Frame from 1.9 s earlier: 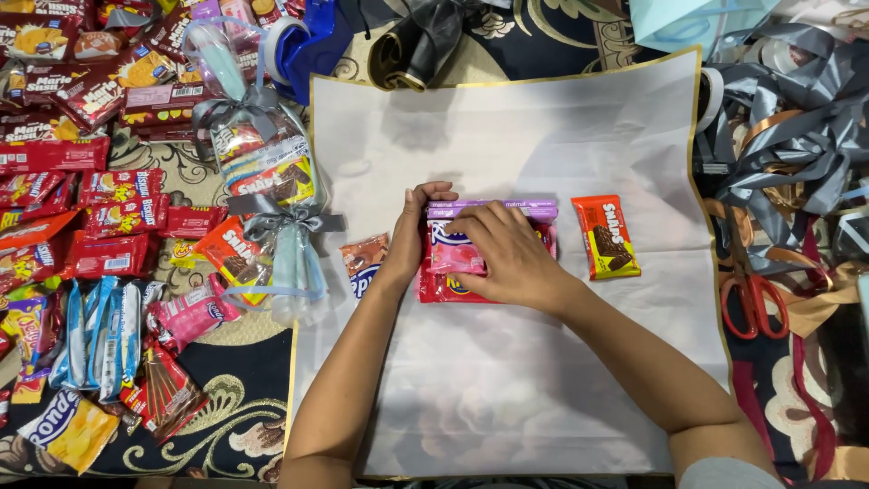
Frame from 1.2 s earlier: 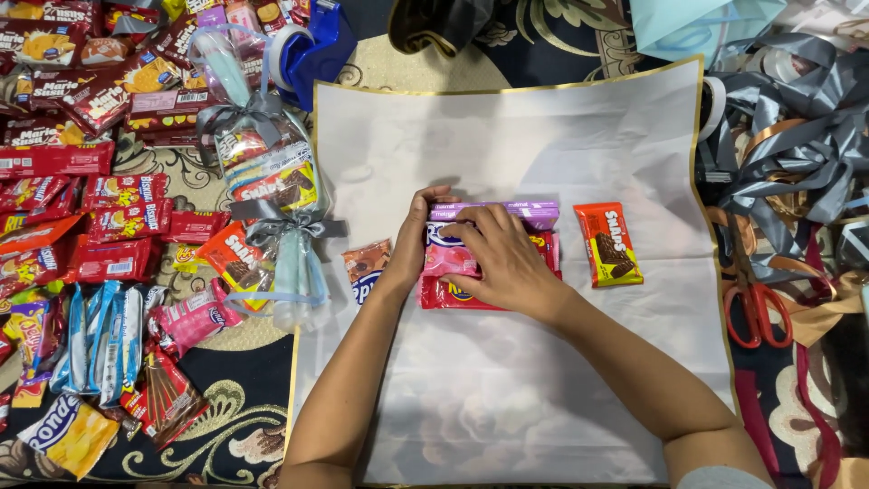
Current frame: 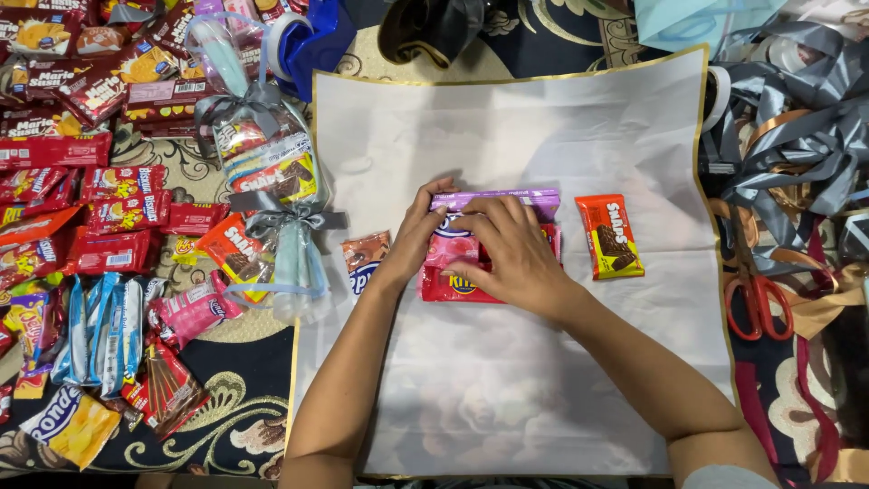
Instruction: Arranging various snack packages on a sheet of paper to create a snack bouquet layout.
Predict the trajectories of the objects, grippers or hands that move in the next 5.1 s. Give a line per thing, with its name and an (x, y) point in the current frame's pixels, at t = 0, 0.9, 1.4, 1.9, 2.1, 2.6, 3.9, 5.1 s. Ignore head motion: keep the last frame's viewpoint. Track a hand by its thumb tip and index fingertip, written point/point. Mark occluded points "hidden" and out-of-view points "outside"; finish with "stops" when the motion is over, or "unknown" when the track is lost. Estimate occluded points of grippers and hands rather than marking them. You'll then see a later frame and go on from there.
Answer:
pink Ronde snack packet: (454, 240) (464, 226) (456, 240) stops
brown Ronde snack packet: (365, 262) (355, 254) (536, 228) (511, 241) (512, 243) (541, 244) (547, 230) (547, 230)
left hand: (444, 210)/(452, 180) (446, 210)/(455, 184) (449, 212)/(459, 184) (447, 211)/(460, 189) (446, 210)/(460, 188) (446, 210)/(461, 189) (403, 196)/(451, 180) (421, 197)/(451, 181)
right hand: (451, 266)/(455, 229) (355, 241)/(360, 220) (551, 224)/(558, 218) (527, 251)/(534, 244) (529, 245)/(542, 234) (556, 244)/(560, 230) (484, 270)/(459, 228) (462, 267)/(466, 237)

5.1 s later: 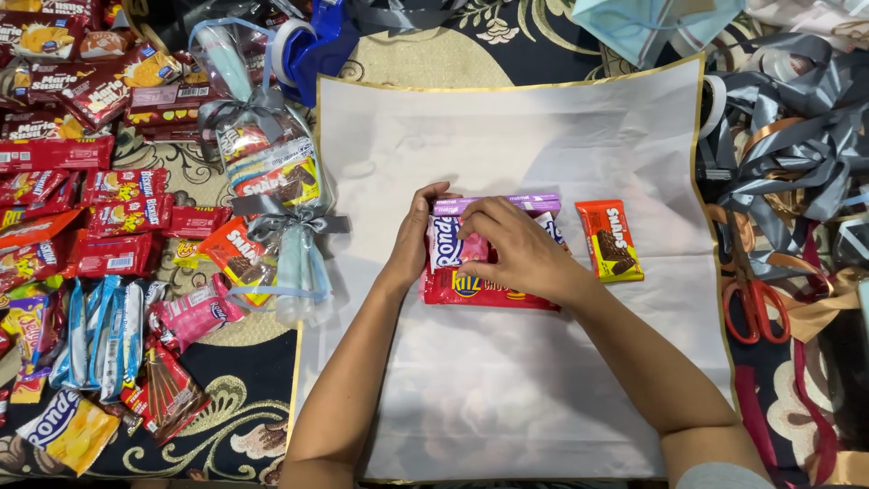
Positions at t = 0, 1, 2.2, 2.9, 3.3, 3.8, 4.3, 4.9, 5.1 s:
brown Ronde snack packet: (549, 234) (534, 237) (471, 285) (458, 287) (473, 295) (507, 298) (605, 221) hidden hidden
left hand: (421, 200)/(451, 185) (461, 224)/(454, 187) stops
right hand: (463, 269)/(466, 240) (514, 255)/(548, 230) (485, 283)/(475, 282) (464, 308)/(458, 292) (487, 315)/(472, 283) (529, 316)/(532, 286) (594, 233)/(633, 210) (551, 212)/(547, 198) (549, 221)/(547, 203)

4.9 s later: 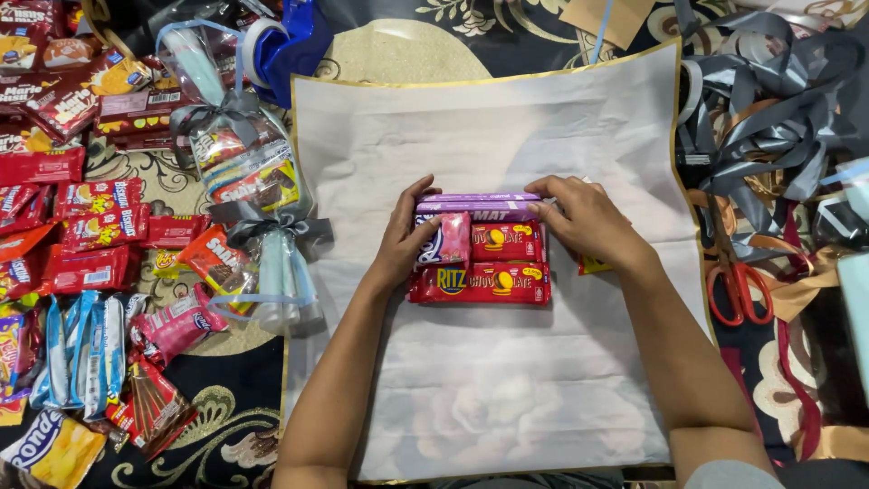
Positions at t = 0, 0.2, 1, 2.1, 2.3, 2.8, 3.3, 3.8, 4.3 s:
left hand: (439, 223)/(432, 177) (438, 223)/(432, 179) (439, 223)/(434, 181) (437, 224)/(433, 181) (438, 226)/(434, 181) (437, 225)/(433, 181) (438, 224)/(435, 182) (439, 225)/(436, 182) (405, 204)/(445, 202)
right hand: (533, 205)/(529, 191) (532, 214)/(529, 196) (506, 307)/(479, 210) (514, 214)/(508, 193) (515, 214)/(509, 191) (501, 275)/(498, 201) (501, 276)/(497, 201) (482, 252)/(469, 219) (470, 252)/(450, 234)

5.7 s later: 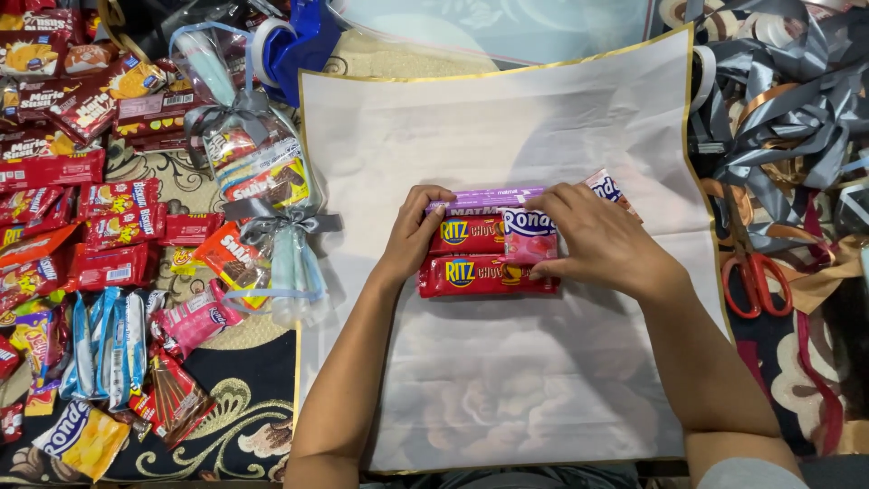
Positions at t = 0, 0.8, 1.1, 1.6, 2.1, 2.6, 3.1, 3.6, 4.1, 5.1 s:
brown Ronde snack packet: (611, 197) (611, 197) (611, 197) (611, 197) (611, 197) (598, 209) (603, 209) (608, 185) (607, 184) (609, 165)
right hand: (533, 274)/(532, 209) (534, 266)/(529, 205) (535, 268)/(529, 207) (533, 266)/(528, 209) (535, 274)/(531, 206) (601, 187)/(594, 174) (631, 223)/(597, 169) (605, 205)/(599, 155) (496, 304)/(492, 261) (562, 212)/(562, 189)

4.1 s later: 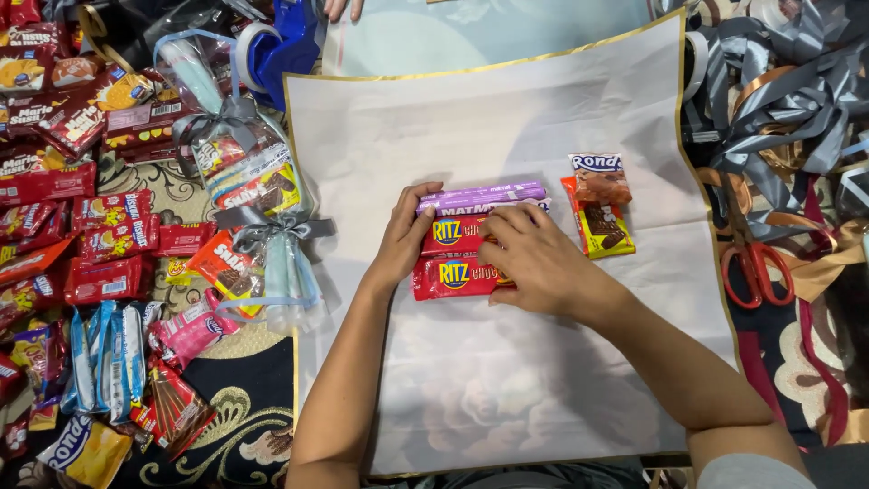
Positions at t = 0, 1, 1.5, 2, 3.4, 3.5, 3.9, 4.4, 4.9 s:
brown Ronde snack packet: (600, 178) (600, 159) (600, 149) (599, 164) stops
orange and yellow Snaps packet: (599, 220) (599, 220) (599, 220) (596, 219) (417, 261) (414, 259) (423, 256) stops
left hand: (430, 206)/(441, 183) (431, 209)/(442, 187) (431, 208)/(442, 187) (431, 208)/(442, 186) (388, 199)/(440, 185) (392, 201)/(446, 186) (389, 196)/(438, 182) (395, 197)/(438, 184) (426, 207)/(436, 181)
right hand: (492, 303)/(486, 260) (555, 208)/(554, 185) (610, 187)/(596, 165) (584, 240)/(571, 175) (420, 239)/(422, 214) (427, 245)/(431, 222) (450, 303)/(433, 266) (457, 300)/(439, 275) (453, 296)/(443, 269)

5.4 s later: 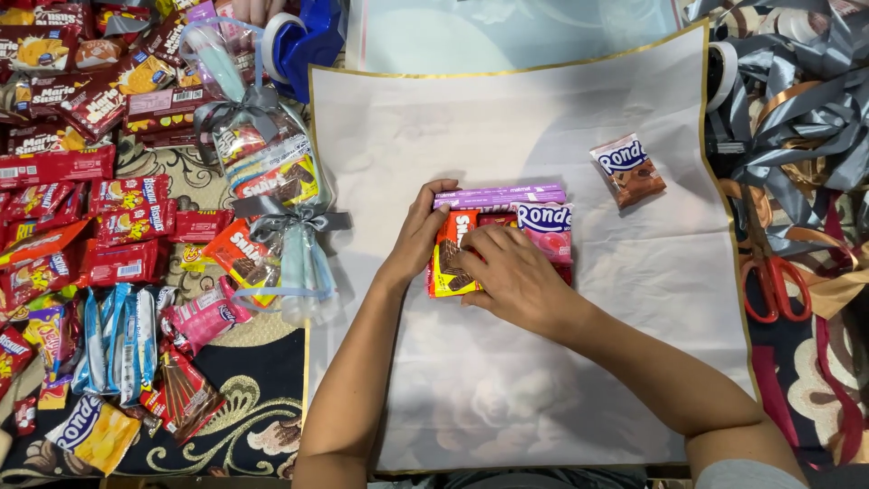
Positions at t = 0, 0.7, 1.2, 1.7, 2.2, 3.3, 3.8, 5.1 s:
pink Ronde snack packet: (546, 231) (539, 237) (545, 229) (543, 231) (544, 233) (502, 234) stops
left hand: (446, 207)/(456, 181) (457, 215)/(460, 186) (454, 210)/(455, 183) (458, 217)/(458, 184) stops
right hand: (464, 298)/(463, 264) (506, 286)/(510, 235) (477, 301)/(477, 262) (537, 207)/(537, 193) (547, 276)/(540, 199) (507, 266)/(499, 207) (500, 252)/(494, 217) (555, 228)/(548, 179)

